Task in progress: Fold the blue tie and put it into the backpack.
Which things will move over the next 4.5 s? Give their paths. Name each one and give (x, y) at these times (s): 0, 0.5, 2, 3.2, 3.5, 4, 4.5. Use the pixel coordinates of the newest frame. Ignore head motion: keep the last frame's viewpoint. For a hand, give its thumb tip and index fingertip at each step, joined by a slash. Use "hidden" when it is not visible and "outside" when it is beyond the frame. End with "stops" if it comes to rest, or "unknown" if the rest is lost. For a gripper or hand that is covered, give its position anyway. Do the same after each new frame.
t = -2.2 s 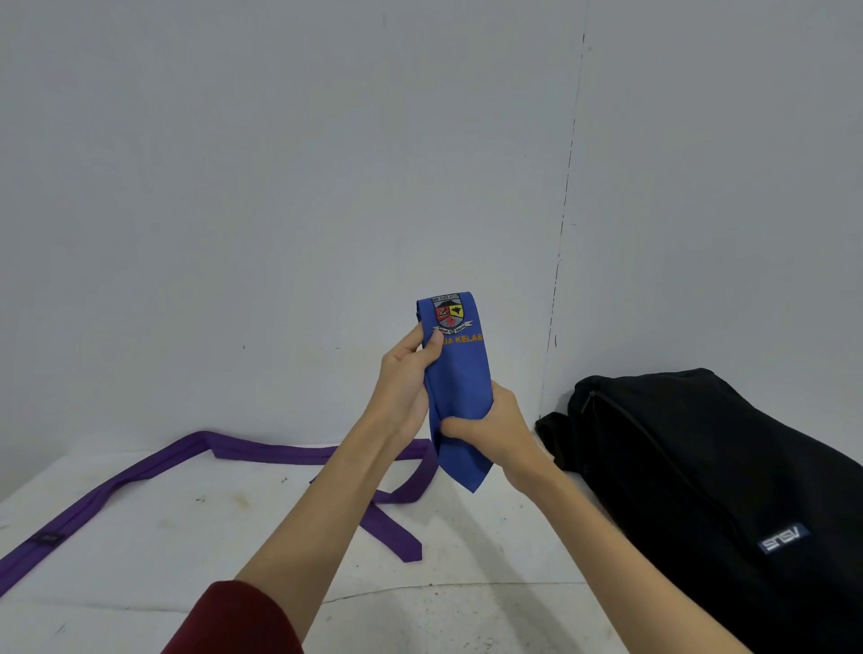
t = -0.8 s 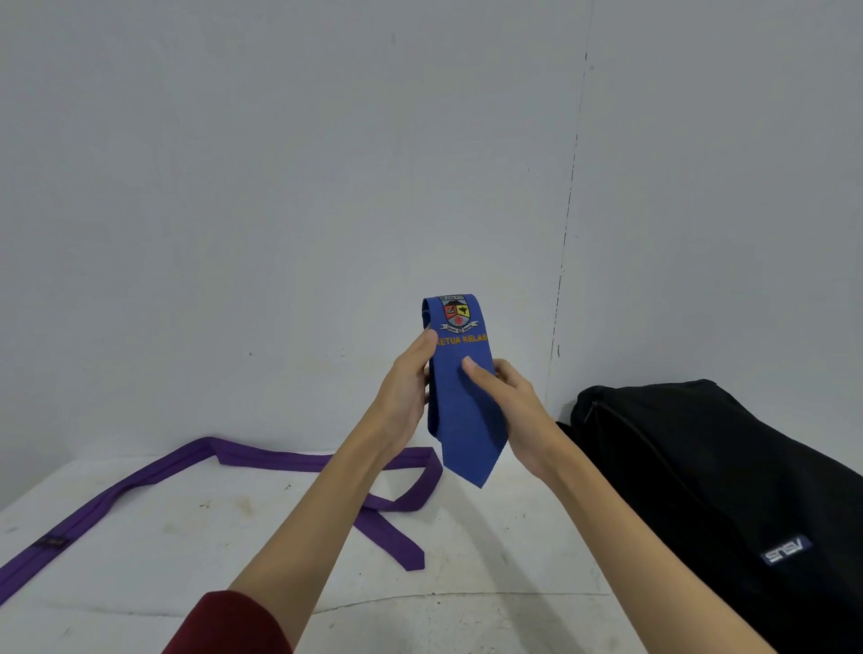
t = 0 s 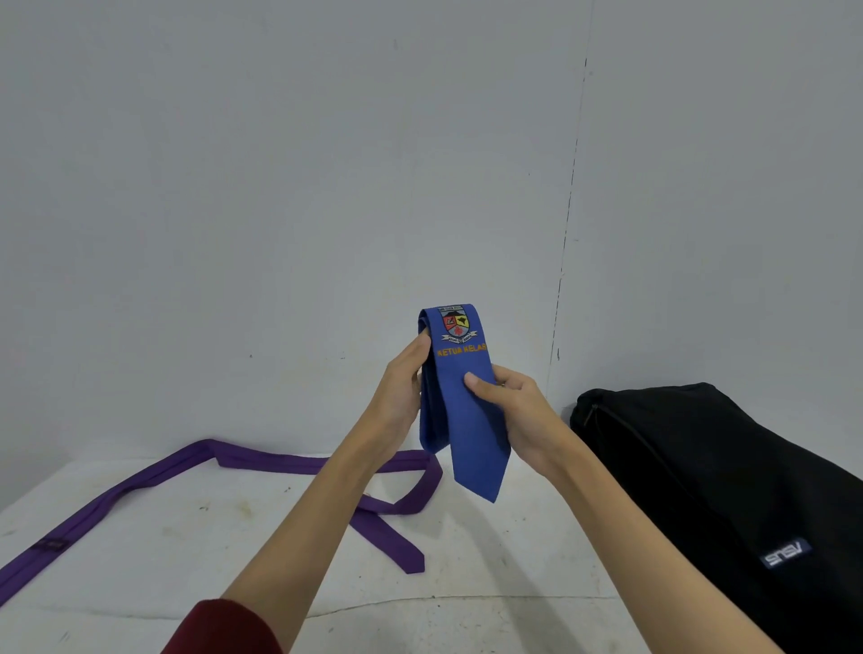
blue tie with crest: (462, 398) (451, 387) (565, 480) (697, 452) (687, 466) hidden hidden
black ASUS backpack: (725, 512) (725, 512) (725, 512) (817, 496) (815, 503) (800, 526) (711, 506)
left hand: (432, 330)/(467, 335) (448, 355)/(453, 324) (547, 423)/(557, 416) (648, 404)/(672, 409) (632, 409)/(648, 420) (603, 451)/(607, 445) (397, 525)/(386, 496)
right hand: (461, 376)/(449, 371) (455, 369)/(466, 366) (631, 451)/(635, 483) (745, 450)/(766, 448) (718, 454)/(742, 450) (671, 464)/(673, 460) (489, 490)/(486, 483)

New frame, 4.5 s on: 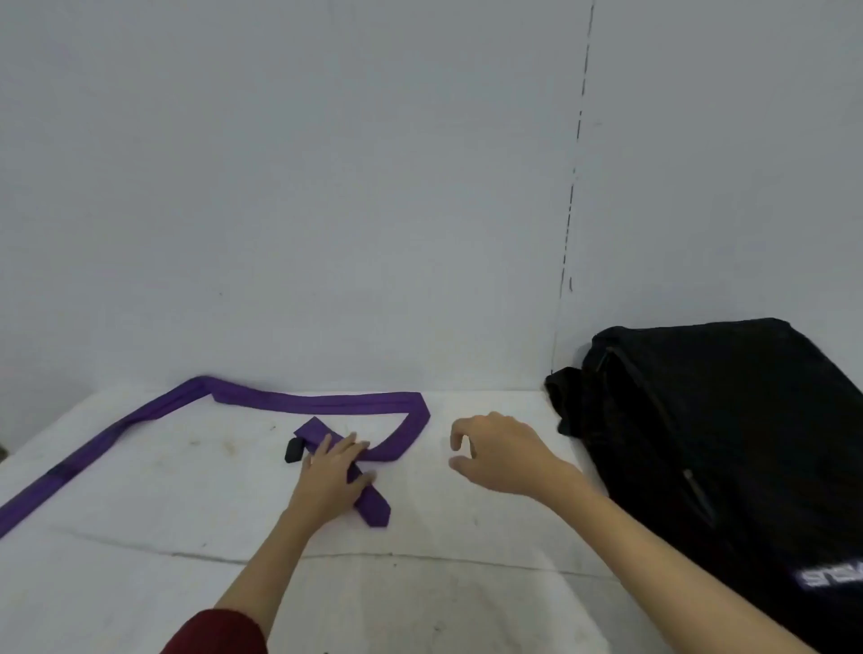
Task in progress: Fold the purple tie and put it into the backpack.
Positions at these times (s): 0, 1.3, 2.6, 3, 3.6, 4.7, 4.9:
blue tie with crest: hidden hidden (624, 402) (624, 402) (624, 402) (761, 415) (793, 431)
purple tie: (290, 403) (371, 453) (418, 624) (387, 613) (407, 552) stops
black ASUS backpack: (735, 472) (735, 472) (735, 472) (735, 472) (793, 546) outside outside
small black eraser-like block: (294, 449) (294, 449) (294, 449) (294, 449) (402, 439) hidden hidden
left hand: (369, 471)/(364, 441) (332, 439)/(348, 416) (397, 579)/(404, 583) (294, 450)/(293, 431) (392, 449)/(407, 429) (762, 441)/(729, 387) (746, 424)/(731, 383)
right hand: (451, 450)/(454, 440) (495, 385)/(470, 382) (401, 469)/(422, 478) (377, 519)/(411, 522) (677, 461)/(676, 433) (837, 390)/outside (829, 397)/outside

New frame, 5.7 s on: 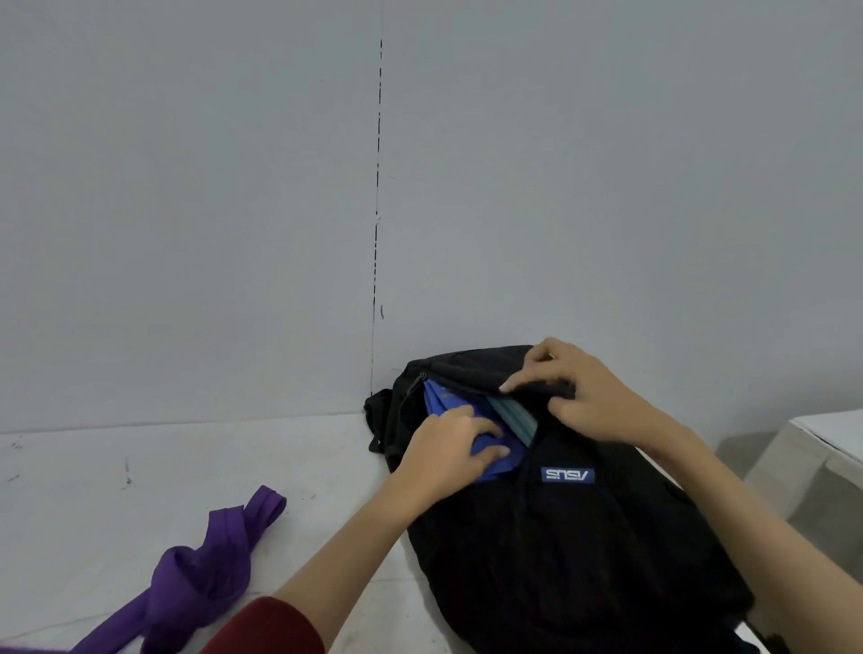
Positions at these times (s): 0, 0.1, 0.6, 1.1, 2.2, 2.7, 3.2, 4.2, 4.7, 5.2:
blue tie with crest: (475, 429) (479, 433) (477, 429) (415, 443) stops
black ASUS backpack: (566, 506) (566, 512) (564, 529) (555, 516) (546, 491) (543, 501) (538, 493) (527, 491) stops
clear pencil pouch with light blue zipper: (515, 418) (515, 421) (537, 451) (477, 387) (465, 440) (465, 445) (464, 447) (454, 472) stops
left hand: (509, 439)/(504, 425) (512, 424)/(509, 414) (523, 455)/(520, 446) (492, 454)/(495, 453) (452, 385)/(441, 405) (436, 397)/(436, 419) (435, 410)/(436, 431) (429, 361)/(427, 373) (426, 359)/(421, 367) (429, 365)/(429, 368)
right hand: (554, 400)/(504, 400) (544, 423)/(513, 445) (574, 487)/(578, 458) (471, 364)/(477, 376) (472, 370)/(468, 357) (477, 368)/(448, 347) (461, 341)/(450, 345) (431, 367)/(426, 365) (431, 366)/(423, 369) (439, 365)/(436, 366)

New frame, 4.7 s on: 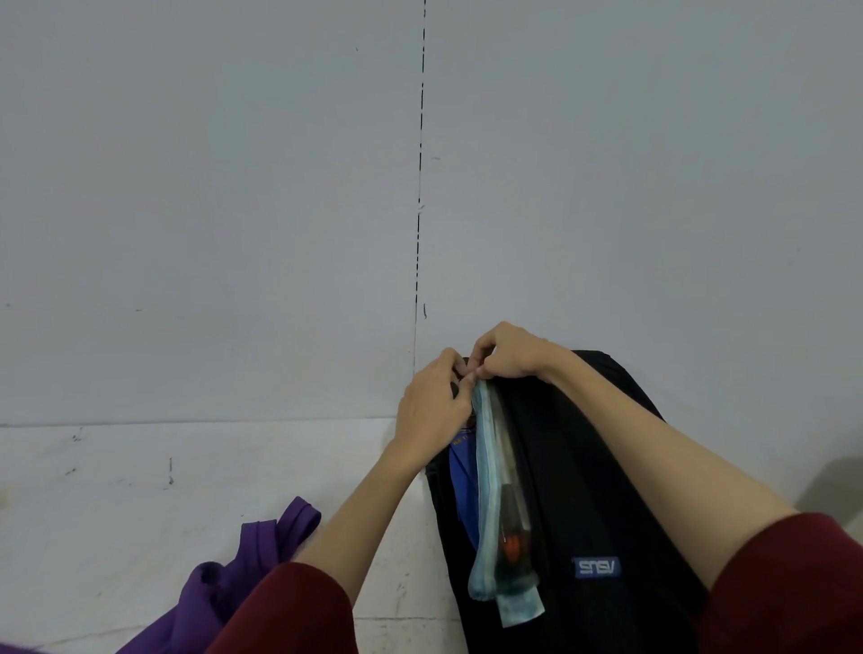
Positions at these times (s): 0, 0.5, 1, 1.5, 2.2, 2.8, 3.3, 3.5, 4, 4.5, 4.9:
clear pencil pouch with light blue zipper: (502, 496) (501, 495) (503, 494) (495, 489) (490, 502) (491, 491) (490, 485) (491, 488) (492, 487) (489, 491) (486, 516)
left hand: (473, 367)/(467, 376) (476, 374)/(476, 377) (473, 424)/(478, 431) (472, 447)/(473, 461) (451, 410)/(457, 410) (474, 398)/(469, 386) (476, 395)/(477, 383) (480, 395)/(480, 379) (497, 401)/(497, 386) (473, 437)/(469, 465) (495, 479)/(487, 485)
right hand: (479, 375)/(470, 378) (488, 373)/(484, 373) (481, 367)/(469, 369) (477, 362)/(464, 369) (466, 402)/(490, 406) (481, 408)/(492, 413) (487, 402)/(502, 407) (486, 402)/(504, 408) (494, 398)/(506, 404) (464, 406)/(484, 392) (456, 444)/(459, 430)

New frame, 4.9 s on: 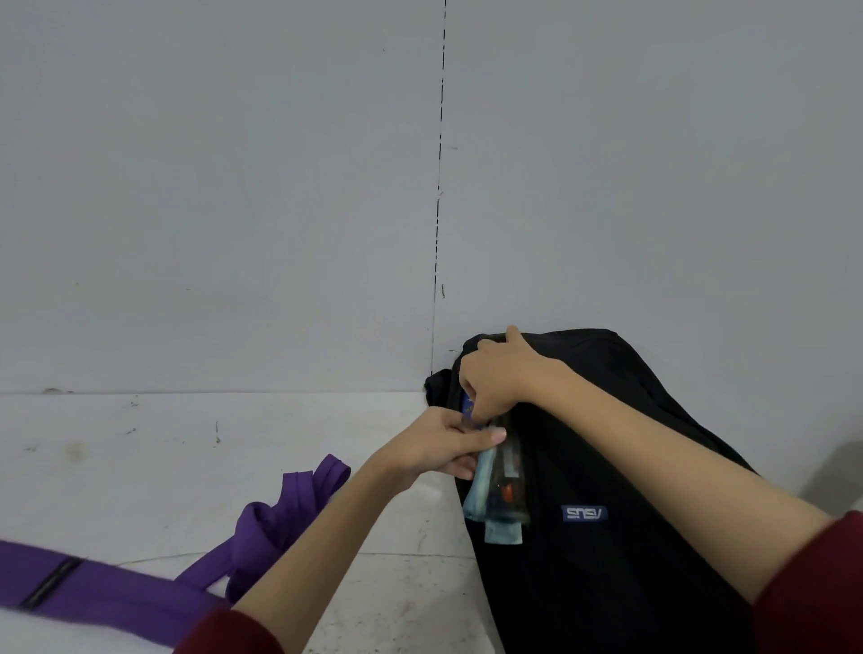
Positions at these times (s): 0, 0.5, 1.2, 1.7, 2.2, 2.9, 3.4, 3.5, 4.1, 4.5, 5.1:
left hand: (506, 431)/(498, 439) (506, 432)/(487, 441) (512, 428)/(487, 435) (512, 390)/(506, 411) (516, 399)/(513, 401) (516, 393)/(510, 402) (506, 401)/(501, 409) (502, 401)/(500, 411) (490, 404)/(482, 414) (482, 399)/(476, 409) (475, 404)/(470, 412)
right hand: (471, 404)/(474, 392) (474, 376)/(476, 371) (479, 375)/(473, 361) (489, 363)/(485, 368) (490, 354)/(508, 354) (493, 365)/(496, 364) (478, 380)/(486, 377) (476, 384)/(483, 383) (473, 383)/(477, 371) (467, 353)/(467, 346) (444, 318)/(456, 290)

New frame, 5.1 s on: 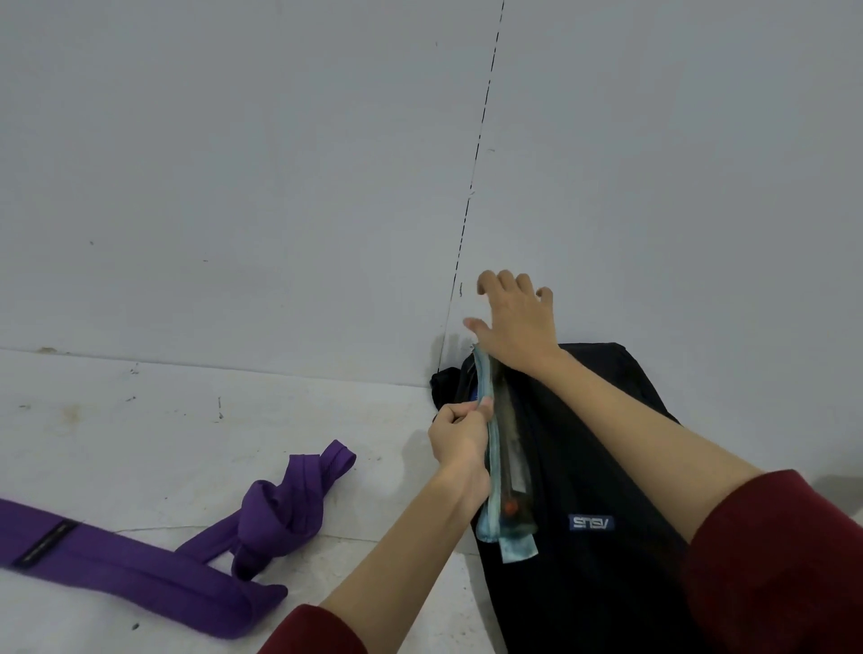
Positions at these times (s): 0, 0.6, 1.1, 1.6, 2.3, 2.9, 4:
blue tie with crest: (489, 390) (489, 390) (489, 390) (489, 390) (534, 427) stops
black ASUS backpack: (600, 510) (645, 515) (657, 512) (657, 507) (651, 524) (654, 526) (649, 537)
clear pencil pouch with light blue zipper: (503, 452) (522, 426) (526, 364) hidden hidden hidden hidden
left hand: (491, 402)/(486, 410) (517, 396)/(510, 389) (555, 389)/(551, 377) (556, 412)/(558, 406) (513, 413)/(519, 422) (509, 405)/(525, 409) (504, 436)/(495, 453)
right hand: (467, 315)/(481, 289) (548, 373)/(562, 386) (556, 369)/(574, 376) (570, 356)/(580, 366) (556, 365)/(565, 374) (559, 367)/(571, 377) (551, 378)/(568, 384)

